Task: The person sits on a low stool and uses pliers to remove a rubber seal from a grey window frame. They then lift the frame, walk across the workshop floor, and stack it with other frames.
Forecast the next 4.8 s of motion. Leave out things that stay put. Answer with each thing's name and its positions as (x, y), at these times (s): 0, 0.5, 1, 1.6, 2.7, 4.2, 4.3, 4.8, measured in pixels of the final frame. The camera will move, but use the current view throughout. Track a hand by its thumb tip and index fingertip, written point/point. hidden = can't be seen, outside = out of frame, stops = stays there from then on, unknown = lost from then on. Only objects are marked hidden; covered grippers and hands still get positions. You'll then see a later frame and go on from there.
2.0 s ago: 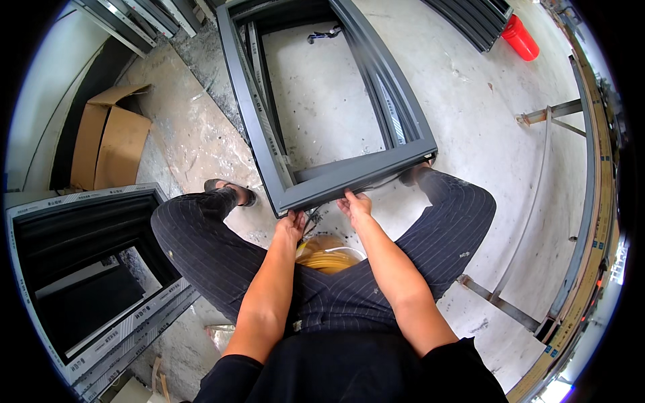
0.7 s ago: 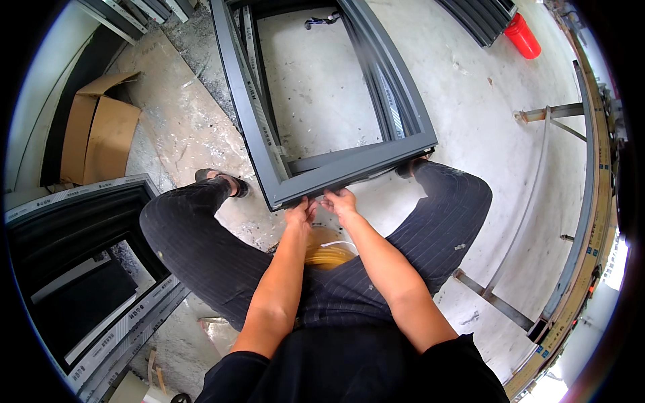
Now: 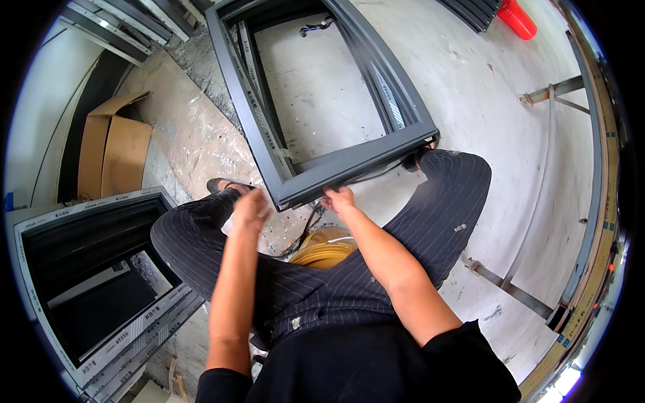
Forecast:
left hand: (259, 188)/(261, 190) (239, 125)/(246, 125) (228, 100)/(241, 96) (171, 167)/(179, 158) (180, 162)/(189, 153) (184, 159)/(193, 152) (185, 158)/(193, 151) (188, 158)/(198, 151)
right hand: (324, 186)/(325, 190) (329, 196)/(331, 204) (415, 357)/(419, 354) (404, 244)/(408, 236) (376, 202)/(381, 195) (361, 188)/(367, 181) (363, 190)/(370, 182) (428, 287)/(435, 280)

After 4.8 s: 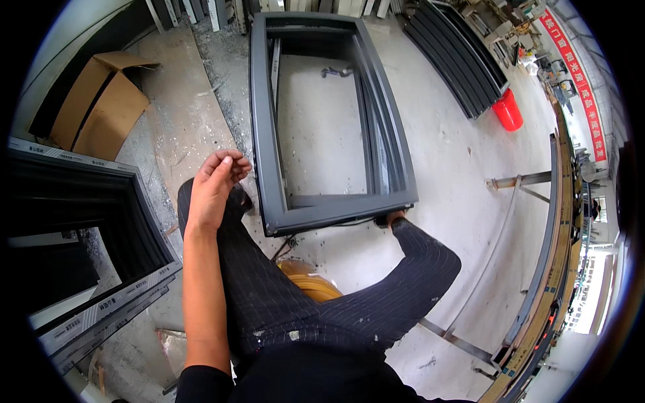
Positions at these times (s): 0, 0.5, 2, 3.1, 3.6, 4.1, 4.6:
left hand: (227, 158)/(237, 156) (291, 138)/(297, 142) (299, 142)/(295, 142) (308, 157)/(302, 153) (306, 163)/(300, 159) (302, 166)/(296, 162) (301, 170)/(296, 164)
right hand: (389, 326)/(393, 322) (390, 263)/(392, 261) (352, 221)/(348, 226) (339, 223)/(336, 228) (342, 218)/(337, 223) (348, 217)/(342, 221) (350, 219)/(346, 220)

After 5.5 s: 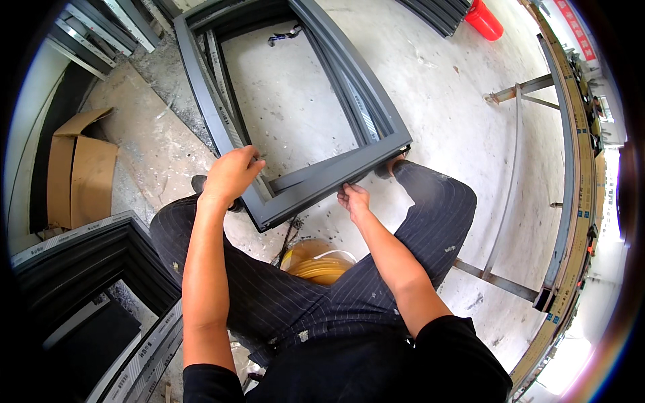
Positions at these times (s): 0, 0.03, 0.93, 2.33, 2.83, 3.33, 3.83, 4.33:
black rubber seal strip: (343, 186) (342, 186) (335, 192) (330, 197) (330, 195) (330, 196) (337, 190) (331, 195)
right hand: (344, 184)/(342, 186) (343, 184)/(341, 186) (328, 191)/(328, 193) (307, 206)/(310, 201) (299, 210)/(303, 204) (299, 208)/(304, 206) (334, 186)/(337, 191) (302, 205)/(305, 210)

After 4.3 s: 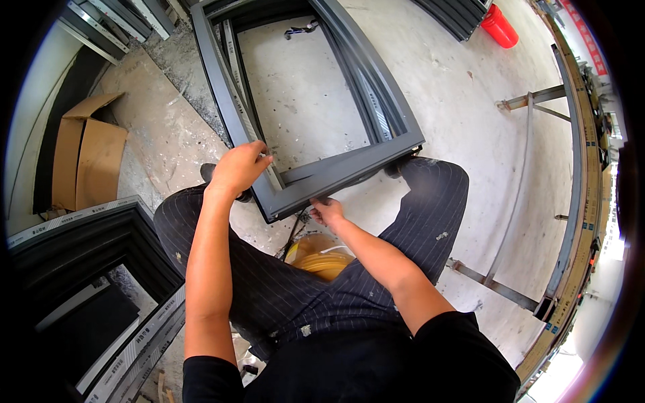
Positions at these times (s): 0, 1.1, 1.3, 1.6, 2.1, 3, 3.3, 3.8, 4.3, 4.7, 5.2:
grey window frame: (302, 97) (302, 97) (302, 97) (302, 97) (301, 98) (281, 76) (268, 77) (199, 97) (188, 100) (183, 104) (171, 120)
black rubber seal strip: (341, 190) (352, 182) (355, 180) (354, 183) (356, 184) hidden hidden hidden hidden hidden hidden
left hand: (270, 159)/(262, 154) (277, 157)/(269, 153) (275, 158)/(266, 153) (273, 158)/(267, 152) (272, 159)/(265, 153) (233, 184)/(227, 177) (203, 204)/(198, 198) (203, 202)/(198, 196) (206, 205)/(201, 199) (202, 200)/(196, 198) (201, 201)/(196, 199)
right hand: (311, 198)/(313, 204) (349, 180)/(353, 183) (355, 177)/(359, 182) (361, 172)/(361, 178) (362, 173)/(360, 180) (332, 193)/(332, 169) (319, 193)/(322, 173) (209, 175)/(210, 160) (228, 137)/(243, 127) (219, 149)/(233, 147) (229, 153)/(219, 135)

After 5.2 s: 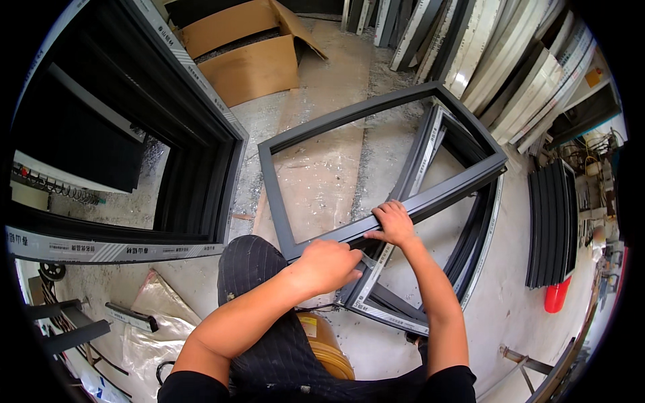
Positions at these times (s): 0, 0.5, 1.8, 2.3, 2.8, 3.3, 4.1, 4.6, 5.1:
grey window frame: (375, 167) (378, 168) (371, 175) (367, 173) (375, 158) (372, 80) (220, 104) (160, 118) (160, 118)
left hand: (357, 275)/(349, 263) (279, 207)/(279, 201) (286, 262)/(281, 244) (287, 265)/(281, 246) (275, 267)/(273, 250) (272, 261)/(256, 244) (141, 394)/(91, 352) (166, 343)/(133, 333) (325, 339)/(324, 322)
right hand: (369, 232)/(376, 212) (385, 230)/(389, 207) (407, 228)/(425, 222) (453, 210)/(439, 210) (453, 228)/(448, 221) (368, 193)/(388, 164) (172, 312)/(172, 285) (296, 381)/(298, 367) (410, 343)/(416, 337)

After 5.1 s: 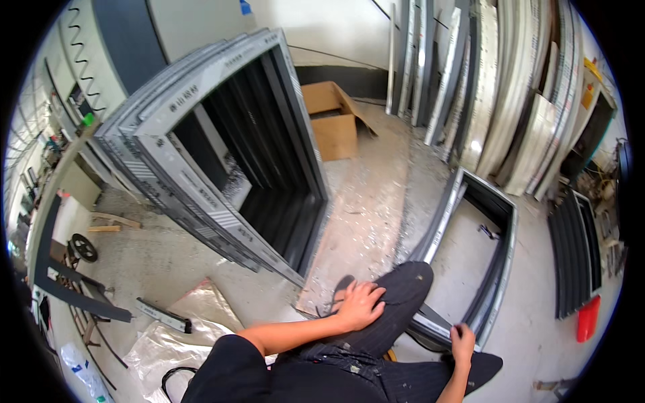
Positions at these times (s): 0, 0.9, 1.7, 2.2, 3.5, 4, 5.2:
left hand: (381, 306)/(382, 290) (391, 314)/(398, 295) (361, 302)/(363, 281) (358, 298)/(359, 279) (352, 301)/(353, 280) (353, 296)/(353, 275) (387, 240)/(389, 234)
right hand: (448, 335)/(453, 332) (424, 349)/(430, 346) (430, 347)/(436, 346) (423, 349)/(429, 344) (423, 350)/(429, 345) unknown

